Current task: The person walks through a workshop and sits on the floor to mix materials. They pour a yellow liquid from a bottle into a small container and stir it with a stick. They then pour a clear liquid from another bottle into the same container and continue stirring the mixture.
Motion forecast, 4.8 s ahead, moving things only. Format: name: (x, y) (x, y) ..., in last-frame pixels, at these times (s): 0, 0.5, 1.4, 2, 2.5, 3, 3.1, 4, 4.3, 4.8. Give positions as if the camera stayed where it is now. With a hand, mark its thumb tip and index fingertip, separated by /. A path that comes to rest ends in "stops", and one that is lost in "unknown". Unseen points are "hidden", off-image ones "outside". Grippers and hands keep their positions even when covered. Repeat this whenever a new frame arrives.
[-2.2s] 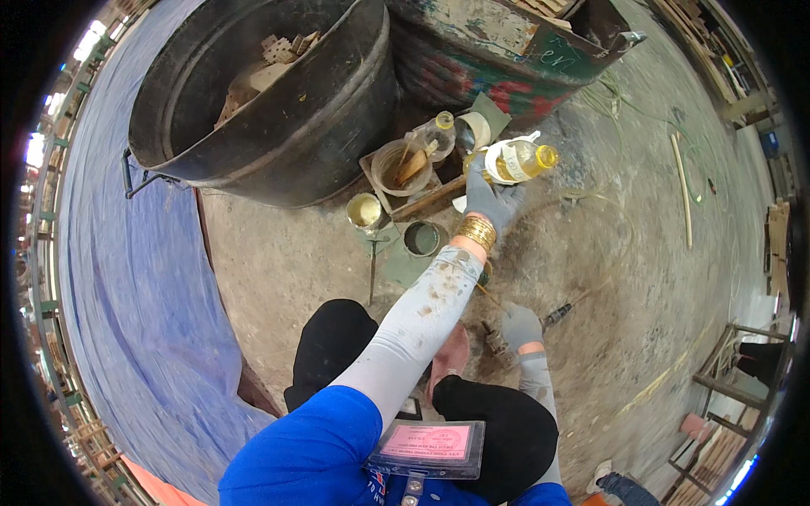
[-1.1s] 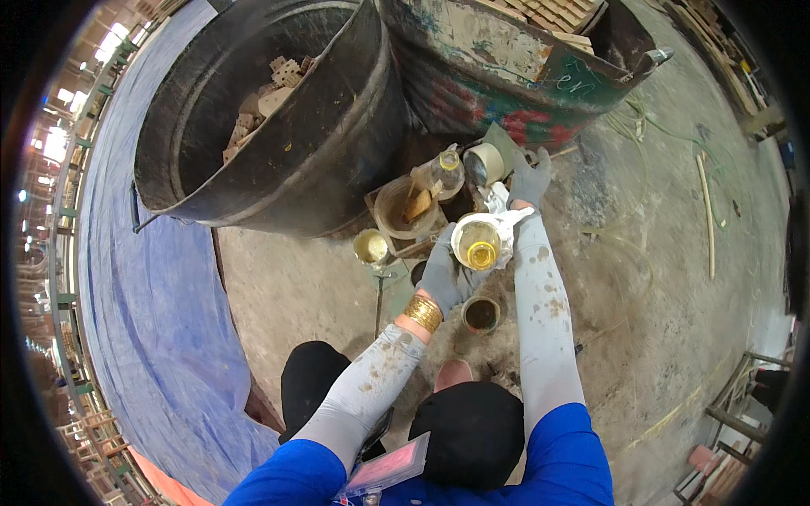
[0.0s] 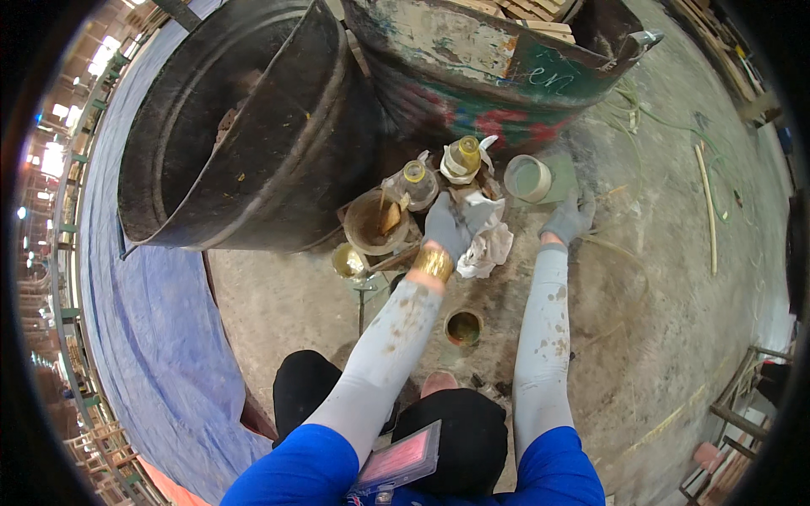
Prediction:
plastic bottle of clear liquid: (415, 185) (415, 185) (415, 185) (415, 185) (415, 174) (360, 144) (294, 156) (405, 356) (406, 349) (407, 339)
thin wooden stirring stick: (597, 197) (615, 199) (564, 178) (565, 200) (567, 248) (565, 313) (565, 330) (482, 364) stops
white cup with gray-green inside: (528, 178) (524, 189) (476, 188) (490, 187) (479, 191) stops
green square sheet: (556, 177) (558, 181) (504, 175) (521, 179) (509, 176) stops
left hand: (449, 194)/(465, 191) (359, 294)/(373, 298) (334, 296)/(350, 296) (421, 207)/(389, 167) (427, 185)/(405, 163) (291, 130)/(309, 86) (224, 167)/(290, 106) (423, 331)/(433, 350) (432, 325)/(433, 345) (432, 315)/(432, 331)
right hand: (572, 189)/(583, 186) (587, 195)/(598, 187) (532, 162)/(542, 157) (528, 186)/(545, 178) (536, 251)/(550, 239) (533, 326)/(545, 310) (531, 342)/(542, 328) (483, 392)/(486, 375) stops

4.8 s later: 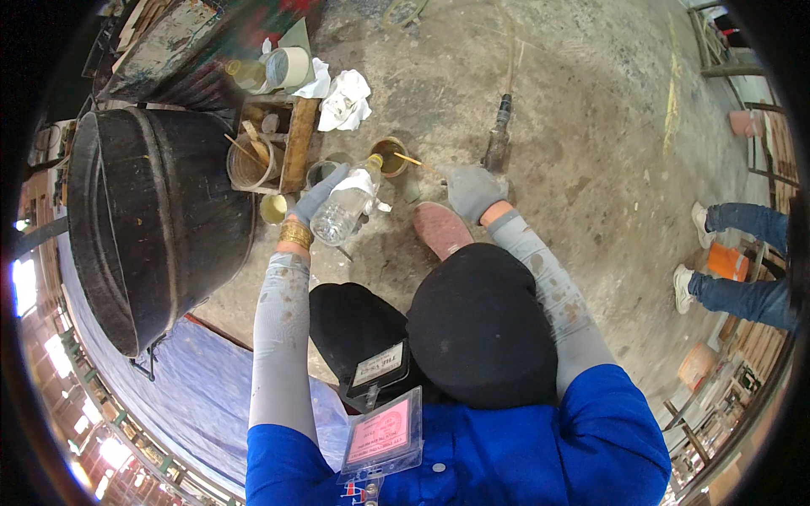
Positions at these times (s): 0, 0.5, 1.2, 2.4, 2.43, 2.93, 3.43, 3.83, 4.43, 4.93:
plastic bottle of clear liquid: (347, 202) (343, 198) (343, 196) (341, 189) (340, 189) (343, 201) (369, 198) (290, 146) (249, 78) (243, 82)
left hand: (342, 166)/(360, 178) (346, 161)/(360, 168) (349, 156)/(360, 166) (353, 152)/(369, 160) (352, 152)/(369, 160) (352, 173)/(360, 182) (374, 213)/(365, 182) (318, 144)/(285, 125) (271, 83)/(238, 92) (273, 92)/(235, 99)

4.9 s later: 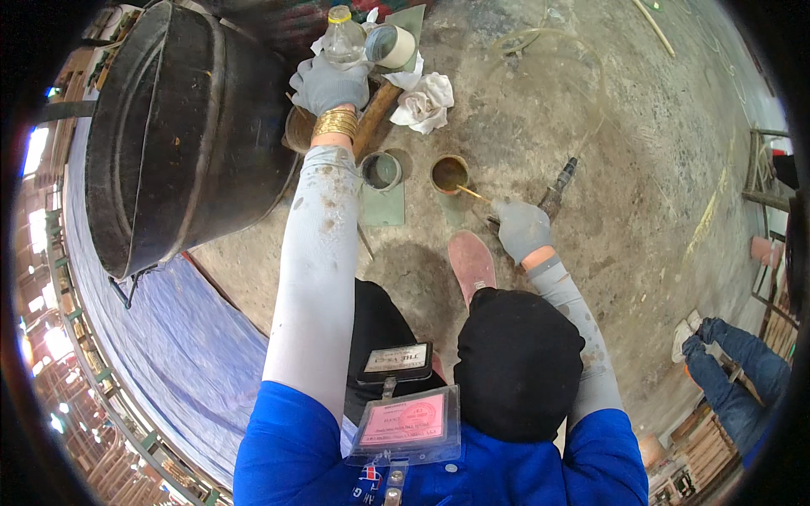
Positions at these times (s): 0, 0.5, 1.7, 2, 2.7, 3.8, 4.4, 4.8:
plastic bottle of clear liquid: (343, 42) (334, 55) (335, 74) stops
thin wooden stirring stick: (485, 199) (484, 198) (399, 186) (393, 192) stops
metal pneumatic drill: (549, 206) (549, 206) (549, 206) (521, 231) (533, 241) (543, 217) (550, 219) (543, 218)
metal mixing rod: (364, 242) (364, 242) (364, 242) (364, 242) (366, 223) (423, 177) (472, 178) (462, 179)
left hand: (369, 65)/(325, 54) (354, 72)/(308, 62) (322, 258)/(306, 236) (331, 250)/(318, 228) (366, 222)/(364, 226) (411, 167)/(424, 165) (463, 167)/(469, 170) (460, 166)/(467, 171)
right hand: (502, 212)/(498, 209) (501, 211)/(499, 207) (412, 204)/(414, 188) (536, 211)/(522, 191) (547, 243)/(539, 220) (530, 263)/(531, 228) (536, 258)/(538, 232) (525, 263)/(529, 235)

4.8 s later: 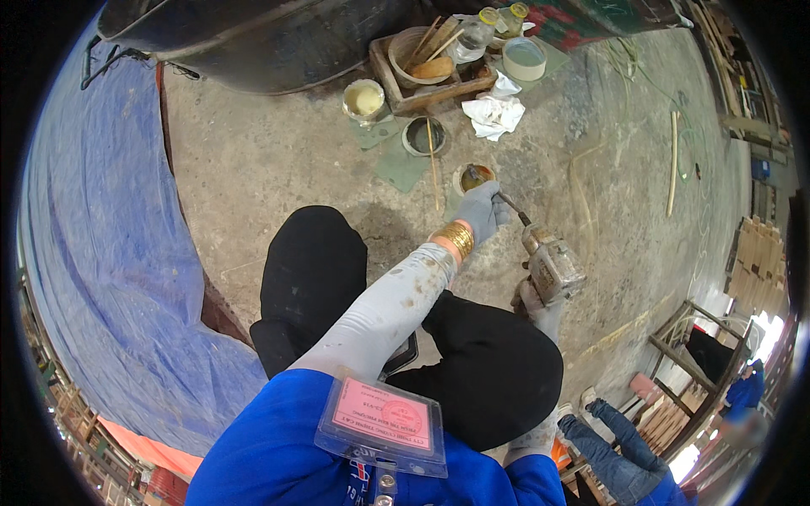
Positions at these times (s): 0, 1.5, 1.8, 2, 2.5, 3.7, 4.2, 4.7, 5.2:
metal pneumatic drill: (553, 264) (562, 256) (561, 257) (563, 259) (529, 222) (524, 200) stops
metal mixing rod: (499, 194) (501, 179) (503, 178) (511, 189) (493, 192) (476, 189) (479, 189) (477, 189) (483, 182)
left hand: (498, 182)/(500, 190) (501, 165)/(503, 175) (505, 164)/(507, 175) (514, 177)/(516, 187) (493, 186)/(492, 193) (378, 126)/(385, 135) (381, 125)/(386, 132) stops
right hand: (520, 289)/(529, 270) (537, 274)/(538, 260) (537, 276)/(539, 262) (533, 278)/(538, 262) (515, 239)/(514, 238) (514, 219)/(514, 221) stops

